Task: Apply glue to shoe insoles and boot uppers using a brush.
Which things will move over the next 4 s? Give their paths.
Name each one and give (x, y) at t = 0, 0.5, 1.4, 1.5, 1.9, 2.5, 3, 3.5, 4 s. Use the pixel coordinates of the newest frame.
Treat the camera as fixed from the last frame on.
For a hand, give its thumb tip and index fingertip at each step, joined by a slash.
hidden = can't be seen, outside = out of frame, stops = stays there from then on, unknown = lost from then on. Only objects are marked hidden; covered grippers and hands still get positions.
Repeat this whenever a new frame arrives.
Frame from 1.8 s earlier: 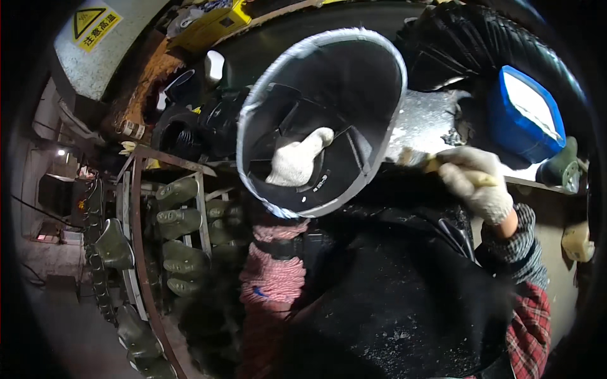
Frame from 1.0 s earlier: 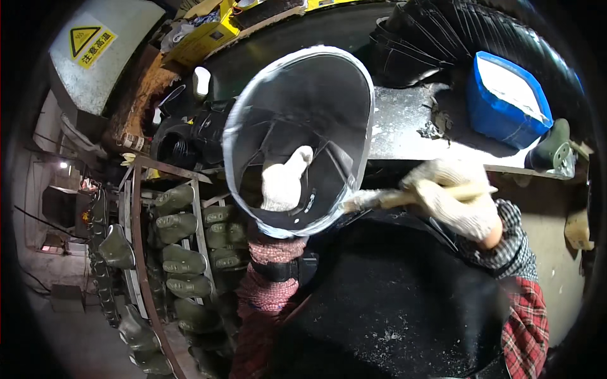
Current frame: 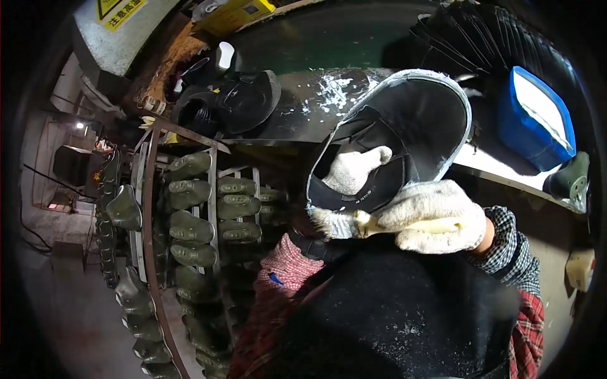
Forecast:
glue brush with yellow handle: (370, 225) (433, 167) (442, 161) (443, 162) (448, 165) (403, 162) (406, 171) hidden (576, 148)
black boot upper: (391, 142) (354, 145) (309, 137) (322, 133) (252, 50) stops
green shoe last with white insole: (124, 208) (124, 208) (124, 208) (124, 208) (124, 208) (124, 208) (123, 196) (356, 133) (341, 153)
left hand: (382, 158)/(384, 157) (371, 169)/(379, 164) (319, 132)/(318, 123) (330, 140)/(335, 131) (297, 55)/(305, 51) (121, 225)/(111, 236) (122, 219)/(127, 193) (320, 167)/(360, 152) (307, 176)/(356, 188)
right hand: (404, 249)/(384, 222) (450, 195)/(448, 169) (459, 181)/(456, 164) (460, 181)/(456, 165) (473, 184)/(473, 164) (421, 168)/(422, 154) (430, 180)/(429, 162) unknown

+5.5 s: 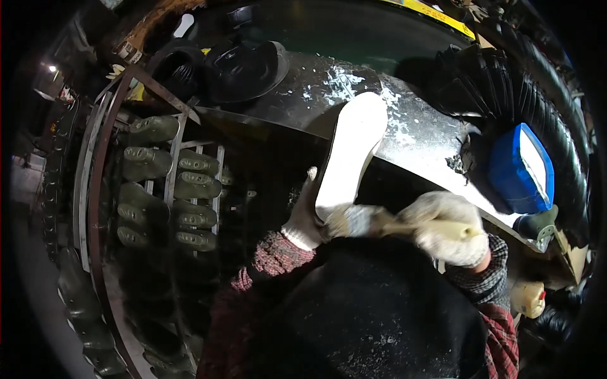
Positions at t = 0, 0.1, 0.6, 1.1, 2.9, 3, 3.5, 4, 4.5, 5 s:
glue brush with yellow handle: (389, 226) (376, 203) (402, 173) (401, 168) hidden (542, 186) (421, 125) (328, 151) (411, 213) (486, 131)
green shoe last with white insole: (351, 156) (344, 157) (337, 170) (276, 2) stops
black boot upper: (247, 71) (247, 71) (247, 71) (247, 71) (315, 154) (323, 150) (302, 142) (365, 104) (400, 111) (358, 132)
left hand: (306, 163)/(351, 167) (302, 168)/(348, 174) (297, 177)/(334, 178) (299, 59)/(313, 55) (311, 166)/(311, 143) (320, 168)/(317, 140) (318, 164)/(320, 142) (333, 161)/(340, 143) (358, 141)/(356, 113) (351, 152)/(359, 147)
right hand: (418, 229)/(408, 213) (406, 204)/(398, 190) (416, 187)/(404, 163) (412, 194)/(410, 174) unknown

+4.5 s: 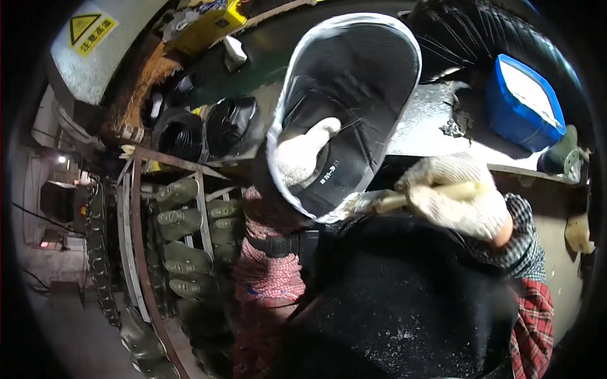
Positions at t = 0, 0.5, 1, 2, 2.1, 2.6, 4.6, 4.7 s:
glue brush with yellow handle: (394, 201) (455, 85) (433, 194) (383, 195) (380, 199) (409, 132) (323, 140) (326, 140)
black boot upper: (341, 114) (307, 149) (295, 148) (228, 55) stops
left hand: (332, 150)/(324, 125) (335, 160)/(343, 153) (311, 160)/(327, 145) (145, 376)/(134, 373) (146, 368)/(135, 363) (314, 246)/(311, 243) (283, 217)/(294, 208) (283, 220)/(295, 211)
right hand: (434, 182)/(424, 180) (467, 118)/(463, 96) (451, 216)/(444, 188) (402, 192)/(400, 187) (402, 192)/(400, 189) (429, 151)/(421, 136) (323, 174)/(311, 166) (326, 174)/(313, 165)

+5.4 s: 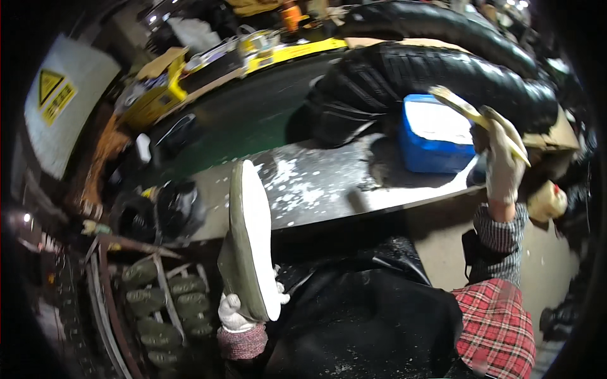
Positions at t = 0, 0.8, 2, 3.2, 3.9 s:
glue brush with yellow handle: (477, 117) (276, 211) (290, 287) (313, 226) (478, 130)
green shoe last with white insole: (250, 242) (270, 242) (272, 236) (178, 139) (178, 139)
black boot upper: (178, 208) (178, 208) (178, 208) (178, 208) (204, 205)
left hand: (234, 299)/(263, 263) (246, 272)/(291, 260) (246, 262)/(279, 245) (154, 188)/(147, 186) (204, 226)/(199, 213)
right hand: (490, 125)/(483, 114) (280, 224)/(277, 207) (312, 286)/(299, 275) (331, 238)/(320, 225) (478, 123)/(477, 122)

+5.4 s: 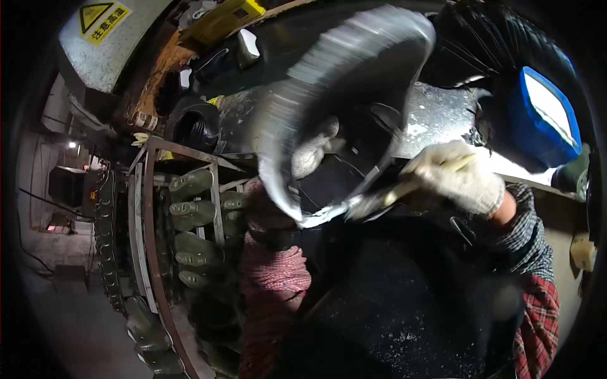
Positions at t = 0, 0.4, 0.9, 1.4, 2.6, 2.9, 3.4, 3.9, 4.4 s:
glue brush with yellow handle: (396, 193) (433, 185) (484, 109) (464, 121) (354, 109) (366, 125) (363, 137) (337, 124) (432, 108)
black boot upper: (343, 118) (355, 122) (305, 131) (306, 164) hidden hidden hidden hidden (225, 68)
left hand: (321, 134)/(313, 102) (349, 147)/(342, 115) (311, 148)/(341, 140) (319, 178)/(326, 158) (329, 237)/(326, 236) (318, 194)/(315, 194) (310, 174)/(307, 176) (304, 214)/(313, 216) (281, 274)/(294, 243)
right hand: (420, 170)/(412, 174) (445, 189)/(438, 181) (500, 120)/(488, 103) (471, 149)/(475, 119) (356, 163)/(346, 152) (343, 176)/(348, 177) (342, 176)/(344, 175) (332, 170)/(324, 154) (418, 177)/(419, 154)

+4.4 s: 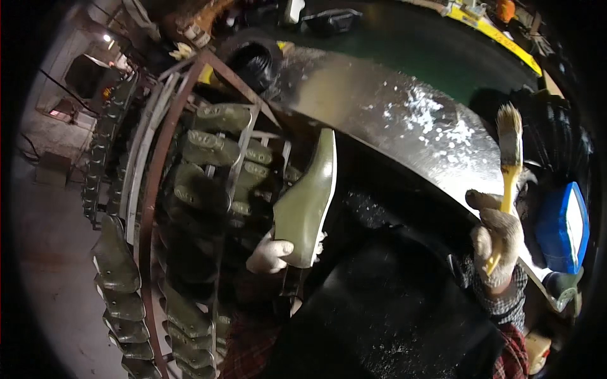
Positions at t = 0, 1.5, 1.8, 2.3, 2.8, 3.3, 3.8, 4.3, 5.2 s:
glue brush with yellow handle: (510, 178) (508, 193) (450, 91) (414, 62) (407, 73) (413, 72) (417, 72) (405, 70) (405, 68)
black boot upper: (332, 21) (332, 21) (332, 21) (332, 21) (332, 21) (332, 21) (293, 11) outside outside
green shoe last with white insole: (307, 201) (411, 97) stops
left hand: (290, 248)/(313, 221) (184, 76)/(174, 81) (193, 80)/(185, 85) (187, 81)/(183, 79) (196, 39)/(198, 38) (275, 17)/(279, 24) (292, 25)/(292, 26) outside (287, 9)/(277, 8)
right hand: (472, 224)/(482, 206) (478, 231)/(482, 219) (425, 146)/(428, 122) (407, 96)/(403, 77) (403, 86)/(400, 97) (398, 94)/(396, 82) (398, 94)/(396, 83) (389, 85)/(389, 77) (389, 84)/(389, 73)

